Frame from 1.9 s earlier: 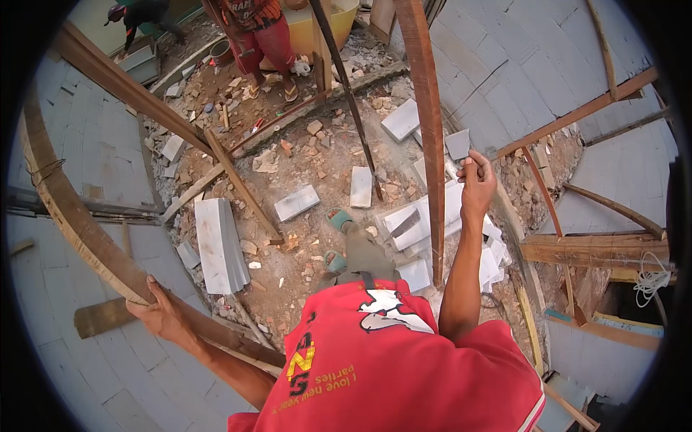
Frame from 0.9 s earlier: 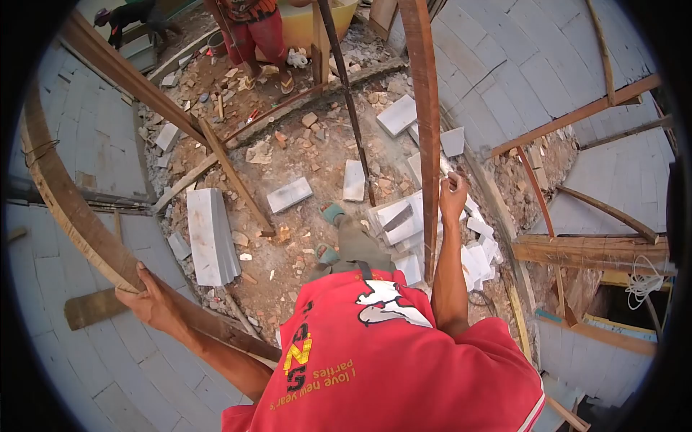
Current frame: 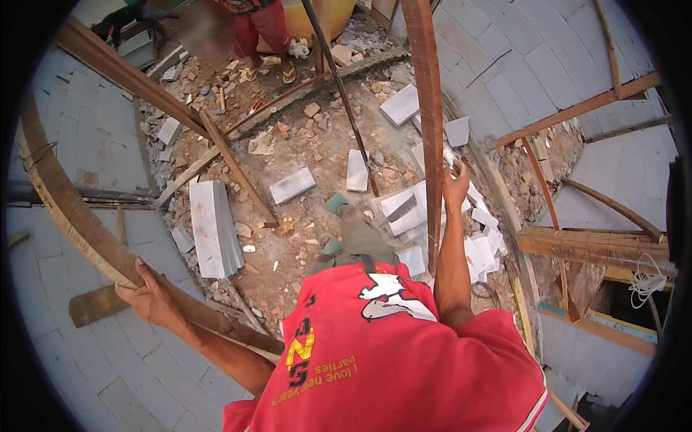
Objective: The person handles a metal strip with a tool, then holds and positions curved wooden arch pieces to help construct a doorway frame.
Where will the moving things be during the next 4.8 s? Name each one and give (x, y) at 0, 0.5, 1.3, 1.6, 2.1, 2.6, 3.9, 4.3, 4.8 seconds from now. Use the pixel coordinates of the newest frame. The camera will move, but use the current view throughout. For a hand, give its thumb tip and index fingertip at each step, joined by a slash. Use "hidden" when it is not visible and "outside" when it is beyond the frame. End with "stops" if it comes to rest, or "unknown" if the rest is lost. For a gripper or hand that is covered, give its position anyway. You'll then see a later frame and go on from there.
small white concrete block: (357, 171) (357, 171) (357, 171) (357, 171) (355, 169) (340, 181) (300, 222) stops
left hand: (137, 260)/(125, 273) (139, 259)/(130, 270) (298, 195)/(283, 184) (350, 219)/(341, 210) (364, 191)/(349, 179) (334, 201)/(325, 181) (375, 200)/(372, 198) (378, 208)/(374, 207) (383, 224)/(378, 221)
right hand: (446, 167)/(455, 162) (443, 167)/(453, 161) (409, 264)/(409, 264) (402, 273)/(405, 270) (384, 274)/(389, 268) (381, 271)/(386, 265) (376, 238)/(376, 232) (395, 236)/(393, 233) (416, 251)/(405, 249)

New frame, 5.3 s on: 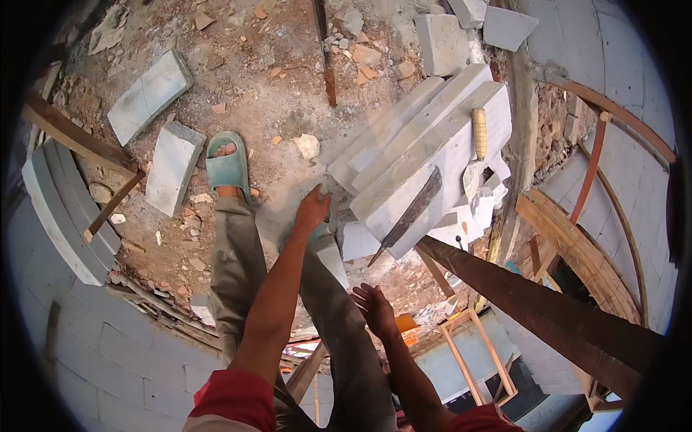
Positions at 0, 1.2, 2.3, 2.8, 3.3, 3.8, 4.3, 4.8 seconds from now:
left hand: (329, 195)/(322, 185) (231, 372)/(214, 344) (209, 409)/(206, 396) (225, 413)/(220, 403) (234, 420)/(229, 403) (243, 427)/(234, 403) (249, 431)/(239, 406) (239, 418)/(235, 405)
right hand: (379, 288)/(362, 286) (407, 397)/(399, 384) (454, 400)/(444, 391) (453, 384)/(445, 377) (455, 380)/(448, 372) (453, 380)/(447, 372) (455, 384)/(450, 373) (458, 386)/(452, 376)

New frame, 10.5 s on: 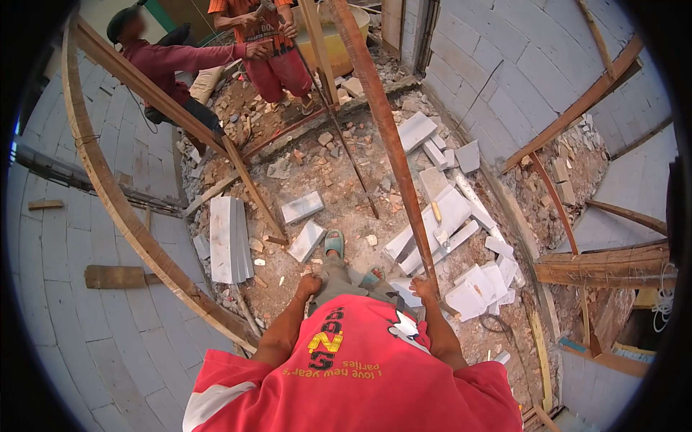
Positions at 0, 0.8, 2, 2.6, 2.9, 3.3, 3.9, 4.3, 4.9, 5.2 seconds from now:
left hand: (320, 278)/(320, 278) (321, 279)/(320, 278) (312, 273)/(312, 274) (308, 266)/(308, 268) (302, 261)/(302, 264) (275, 236)/(272, 230) (119, 210)/(99, 210) (116, 205)/(98, 218) (120, 211)/(105, 213) (120, 211)/(105, 213)
right hand: (414, 278)/(411, 279) (413, 277)/(413, 277) (405, 267)/(403, 269) (402, 259)/(400, 261) (399, 256)/(398, 257) (398, 255)/(399, 256) (394, 250)/(392, 251) (394, 246)/(392, 249) (388, 247)/(387, 248) (387, 244)/(386, 245)

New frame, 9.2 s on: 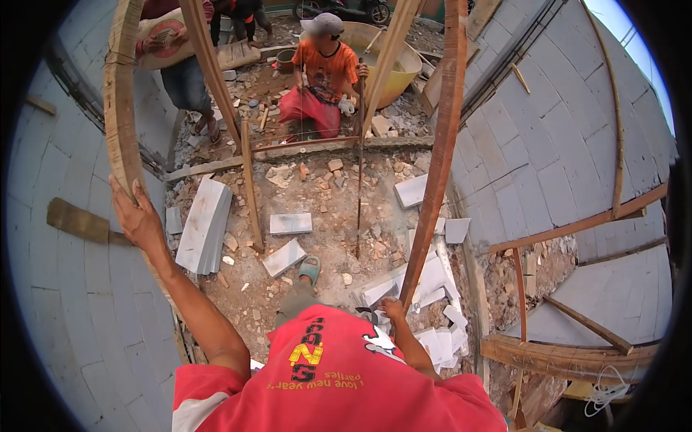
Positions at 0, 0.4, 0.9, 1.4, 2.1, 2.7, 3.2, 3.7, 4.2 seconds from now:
right hand: (384, 300)/(381, 299) (384, 303)/(381, 303) (389, 314)/(386, 313) (394, 328)/(392, 328) stops

